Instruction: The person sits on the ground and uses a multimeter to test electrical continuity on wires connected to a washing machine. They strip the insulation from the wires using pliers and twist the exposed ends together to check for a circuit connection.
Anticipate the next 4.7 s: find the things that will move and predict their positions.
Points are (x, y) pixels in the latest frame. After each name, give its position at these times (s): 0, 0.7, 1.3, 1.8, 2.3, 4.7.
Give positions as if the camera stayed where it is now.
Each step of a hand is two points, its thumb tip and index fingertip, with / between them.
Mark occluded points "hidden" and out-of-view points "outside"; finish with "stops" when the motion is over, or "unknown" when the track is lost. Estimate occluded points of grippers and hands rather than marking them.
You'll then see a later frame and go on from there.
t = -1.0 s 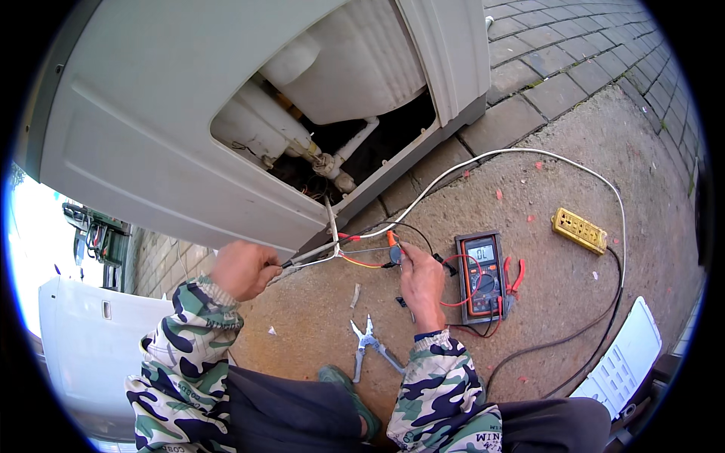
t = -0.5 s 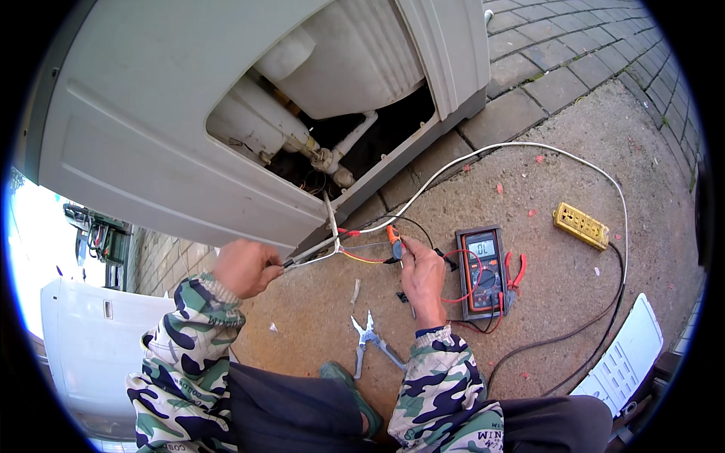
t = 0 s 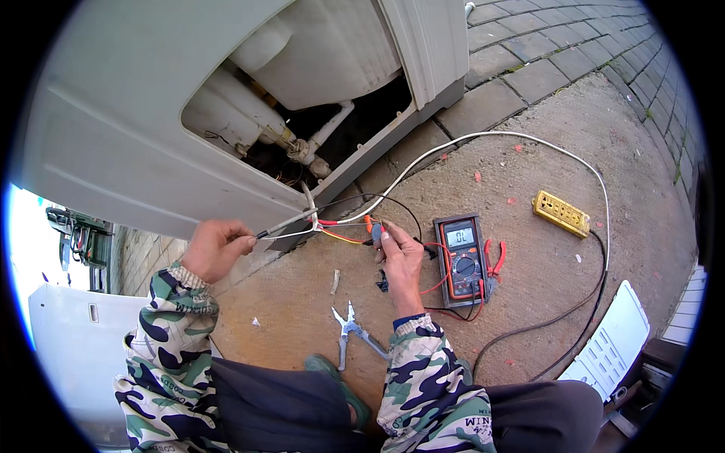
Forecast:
black multimeter probe: (261, 234) (269, 236) (275, 247) (280, 243) (281, 248) hidden
red multimeter probe: (385, 233) (395, 225) (400, 231) (405, 232) (441, 231) hidden
grey cable with colored wire ends: (316, 224) (323, 222) (329, 228) (338, 228) (329, 237) (306, 225)
left hand: (250, 240)/(249, 244) (256, 242)/(262, 243) (268, 249)/(273, 250) stops
right hand: (385, 233)/(381, 222) (393, 230)/(394, 215) (400, 233)/(401, 223) (406, 235)/(408, 223) (441, 233)/(441, 228) (251, 182)/(232, 156)

